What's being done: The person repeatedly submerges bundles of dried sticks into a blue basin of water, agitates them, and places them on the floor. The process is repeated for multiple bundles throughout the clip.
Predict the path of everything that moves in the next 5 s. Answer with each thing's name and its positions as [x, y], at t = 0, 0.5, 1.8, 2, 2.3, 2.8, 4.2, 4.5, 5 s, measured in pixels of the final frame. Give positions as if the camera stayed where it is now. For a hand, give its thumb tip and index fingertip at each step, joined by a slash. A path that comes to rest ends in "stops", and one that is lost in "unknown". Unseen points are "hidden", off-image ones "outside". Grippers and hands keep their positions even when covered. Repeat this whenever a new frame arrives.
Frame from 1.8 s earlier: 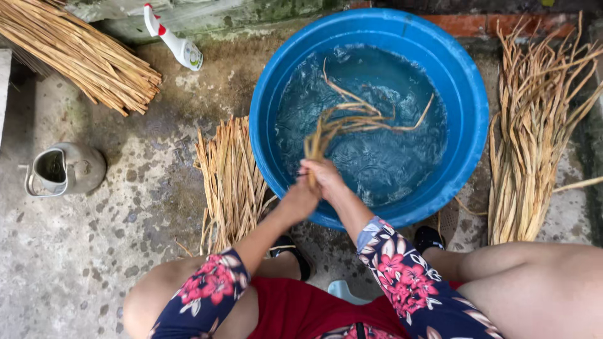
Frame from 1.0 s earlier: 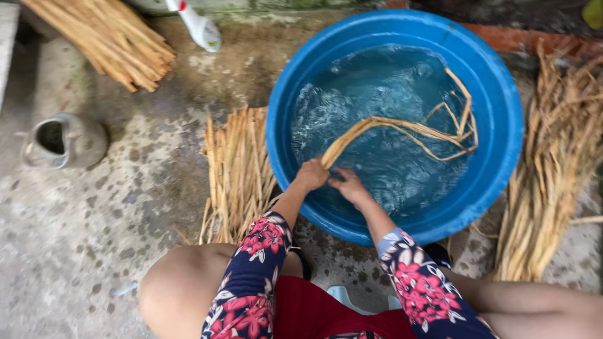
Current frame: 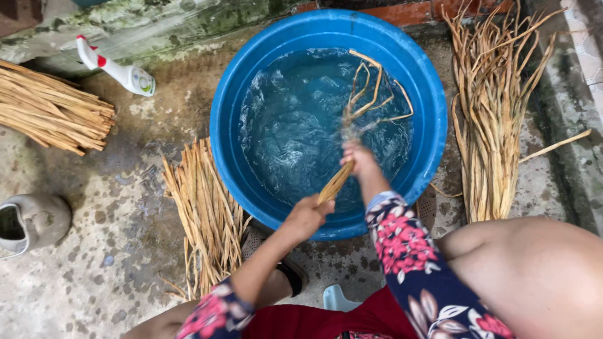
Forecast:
bundle of dried tan stalks: [352, 127] [231, 105] [274, 114] [269, 116] [273, 101] [242, 136] [502, 139] hidden hidden
left hand: [330, 201]/[327, 207] [240, 146]/[246, 140] [297, 158]/[305, 157] [300, 163]/[300, 159] [306, 179]/[308, 170] [192, 102]/[201, 109] [156, 113]/[161, 91] [83, 192]/[85, 181] [202, 231]/[193, 231]
right hand: [343, 134]/[342, 136] [297, 128]/[279, 136] [301, 124]/[302, 123] [296, 134]/[295, 134] [286, 143]/[286, 145] [309, 168]/[312, 155] [480, 204]/[500, 207] [512, 114]/[503, 110] [431, 117]/[419, 95]

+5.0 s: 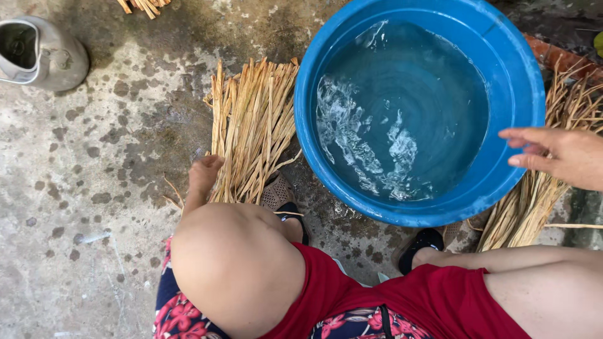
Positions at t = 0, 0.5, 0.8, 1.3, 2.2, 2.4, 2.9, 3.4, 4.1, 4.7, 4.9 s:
bundle of dried tan stalks: hidden [234, 133] [223, 119] [243, 64] [349, 99] [346, 99] [350, 88] [348, 100] [353, 96] [359, 100] [360, 100]
left hand: [229, 154]/[217, 151] [243, 158]/[231, 152] [230, 142]/[226, 141] [244, 125]/[227, 103] [336, 135]/[312, 134] [356, 135]/[322, 125] [358, 126]/[352, 121] [371, 156]/[372, 152] [365, 149]/[364, 148] [358, 149]/[358, 146] [364, 143]/[364, 139]
right hand: [520, 154]/[515, 129] [519, 157]/[519, 134] [516, 152]/[518, 128] [513, 152]/[509, 125] [444, 138]/[453, 124] [396, 138]/[409, 136] [395, 129]/[408, 120] [379, 127]/[374, 127] [374, 113]/[368, 113] [383, 143]/[380, 152] [396, 142]/[388, 151]

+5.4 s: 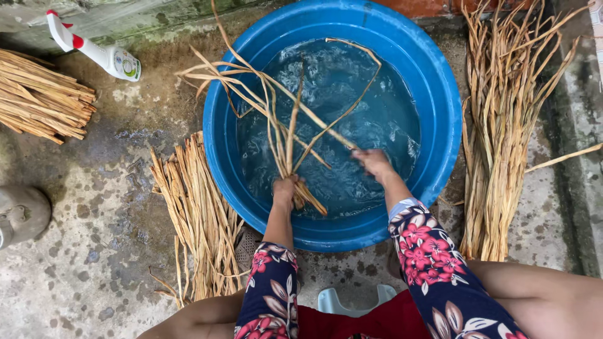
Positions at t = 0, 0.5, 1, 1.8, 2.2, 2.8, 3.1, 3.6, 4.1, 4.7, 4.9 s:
bundle of dried tan stalks: [285, 127] [286, 125] [284, 119] [293, 107] [294, 115] [284, 106] [286, 114] [304, 123] [281, 126] [302, 129] [305, 138]
left hand: [305, 168]/[307, 168] [307, 168]/[305, 164] [308, 166]/[311, 168] [306, 161]/[310, 166] [312, 144]/[329, 139] [298, 146]/[318, 141] [313, 151]/[322, 147] [363, 200]/[357, 192] [290, 142]/[309, 134] [304, 145]/[321, 140] [311, 147]/[321, 145]
right hand: [341, 152]/[342, 161] [360, 133]/[365, 134] [317, 156]/[320, 162] [322, 156]/[323, 154] [313, 137]/[320, 131] [299, 149]/[309, 131] [307, 154]/[312, 134] [314, 162]/[321, 155] [286, 149]/[296, 138] [300, 145]/[304, 131] [306, 148]/[316, 142]

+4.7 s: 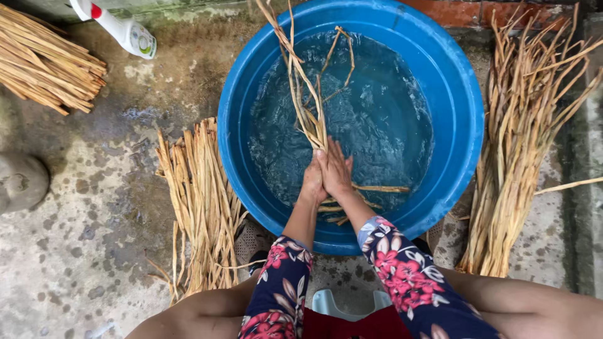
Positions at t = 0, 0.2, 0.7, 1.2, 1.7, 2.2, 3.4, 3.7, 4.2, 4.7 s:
bundle of dried tan stalks: [316, 127] [317, 136] [353, 147] [335, 130] [365, 161] [309, 102] [306, 121] [308, 107] [311, 109] [318, 112]
left hand: [316, 143]/[333, 140] [322, 146]/[332, 145] [365, 181]/[364, 192] [311, 160]/[318, 166] [364, 185]/[364, 186] [286, 116]/[278, 116] [337, 185]/[336, 180] [337, 169]/[335, 163] [328, 140]/[331, 132] [337, 148]/[340, 136]
right hand: [313, 143]/[318, 129] [318, 146]/[328, 141] [346, 147]/[347, 150] [431, 91]/[410, 95] [358, 136]/[358, 141] [383, 95]/[383, 88] [343, 200]/[341, 191] [333, 186]/[331, 180] [338, 151]/[334, 150] [349, 155]/[345, 147]

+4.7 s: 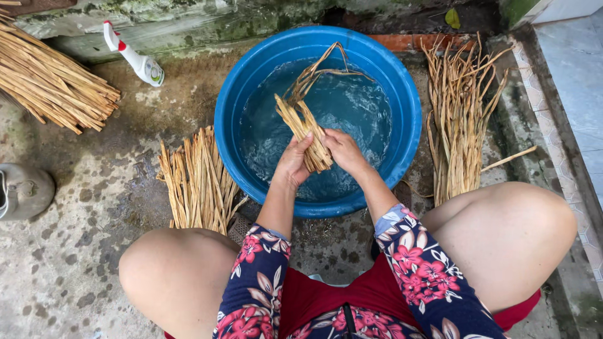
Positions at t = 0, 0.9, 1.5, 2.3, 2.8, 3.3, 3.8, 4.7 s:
bundle of dried tan stalks: [294, 105] [283, 111] [331, 148] [325, 151] [232, 90] [273, 103] [290, 101] [266, 119]
left hand: [311, 131]/[314, 126] [305, 147]/[303, 144] [317, 198]/[312, 210] [312, 198]/[306, 207] [218, 127]/[225, 143] [266, 143]/[271, 144] [277, 155]/[267, 147] [264, 133]/[251, 126]
right hand: [320, 135]/[317, 132] [324, 140]/[322, 146] [337, 130]/[330, 134] [325, 125]/[321, 131] [324, 128]/[318, 131] [261, 150]/[256, 145] [282, 153]/[281, 149] [266, 172]/[274, 175]

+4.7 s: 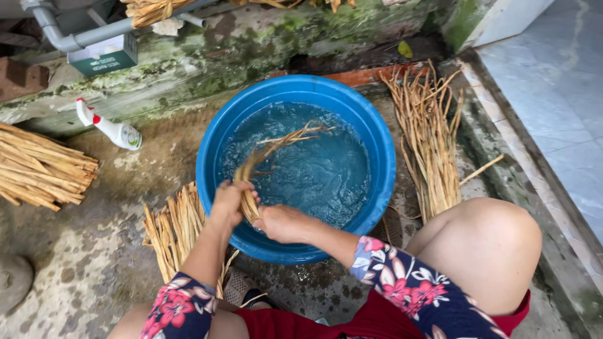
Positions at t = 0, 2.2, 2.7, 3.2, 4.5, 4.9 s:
bundle of dried tan stalks: hidden hidden hidden hidden [87, 287] [107, 249]
left hand: [247, 183]/[234, 177] [134, 329]/[131, 328] [173, 303]/[156, 306] [206, 279]/[167, 287] [98, 303]/[89, 295] [121, 270]/[99, 249]

